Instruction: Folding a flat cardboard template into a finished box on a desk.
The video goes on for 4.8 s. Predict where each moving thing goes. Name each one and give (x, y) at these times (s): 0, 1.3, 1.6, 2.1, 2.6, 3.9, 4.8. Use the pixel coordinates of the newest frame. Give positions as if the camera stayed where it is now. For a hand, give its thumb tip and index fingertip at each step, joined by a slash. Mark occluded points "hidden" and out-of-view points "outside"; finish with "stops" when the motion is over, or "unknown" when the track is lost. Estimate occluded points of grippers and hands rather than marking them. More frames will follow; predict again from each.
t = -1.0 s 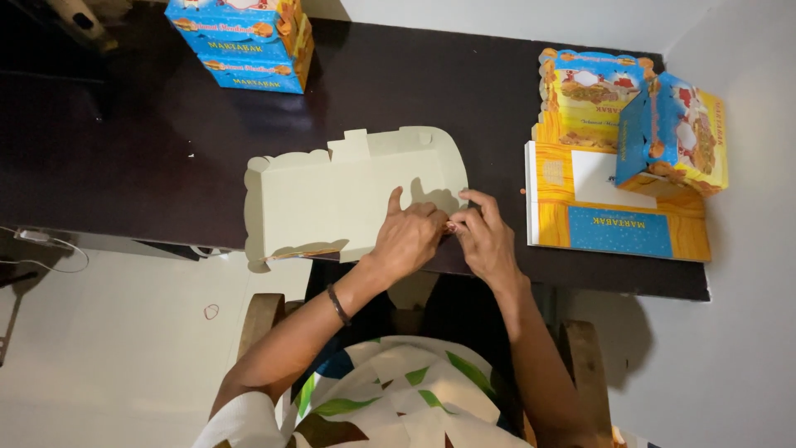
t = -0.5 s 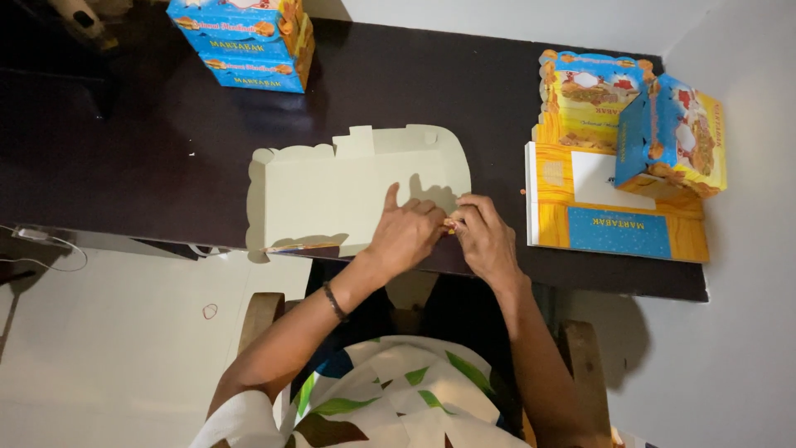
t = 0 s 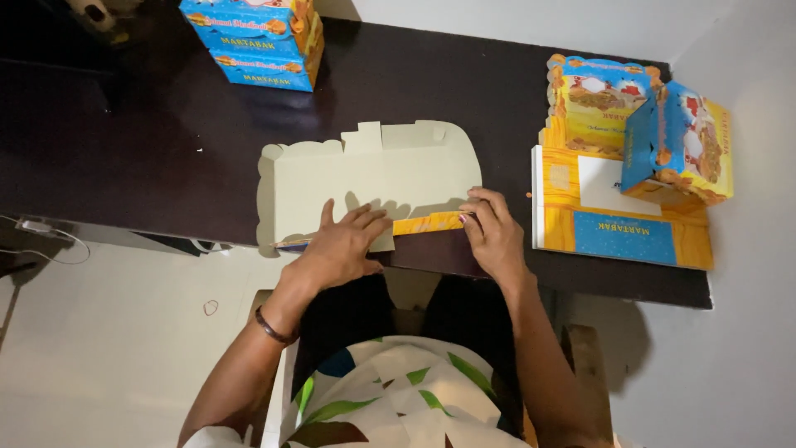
cardboard martabak box template with pale inside: (371, 187) (375, 168) (380, 166) (383, 162) (393, 163) (409, 161) (441, 164)
left hand: (378, 271)/(390, 224) (400, 217)/(398, 217) (406, 217)/(407, 215) (411, 208)/(411, 209) (427, 215)/(420, 211) (464, 221)/(458, 225) (458, 229)/(440, 235)
right hand: (463, 215)/(464, 211) (419, 231)/(410, 233) (420, 235)/(413, 235) (418, 238)/(412, 237) (420, 238)/(413, 238) (453, 194)/(443, 175) (409, 180)/(419, 196)

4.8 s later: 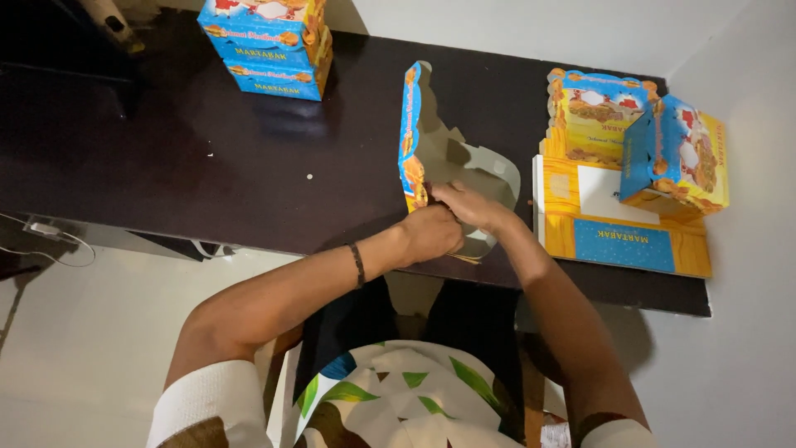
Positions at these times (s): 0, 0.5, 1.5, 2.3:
cardboard martabak box template with pale inside: (445, 172) (429, 173) (432, 173) (433, 181)
left hand: (462, 235)/(444, 241) (459, 234)/(447, 244) (400, 226)/(409, 205) (411, 224)/(413, 225)
right hand: (416, 186)/(424, 202) (424, 187)/(454, 219) (434, 192)/(432, 218) (459, 251)/(465, 232)

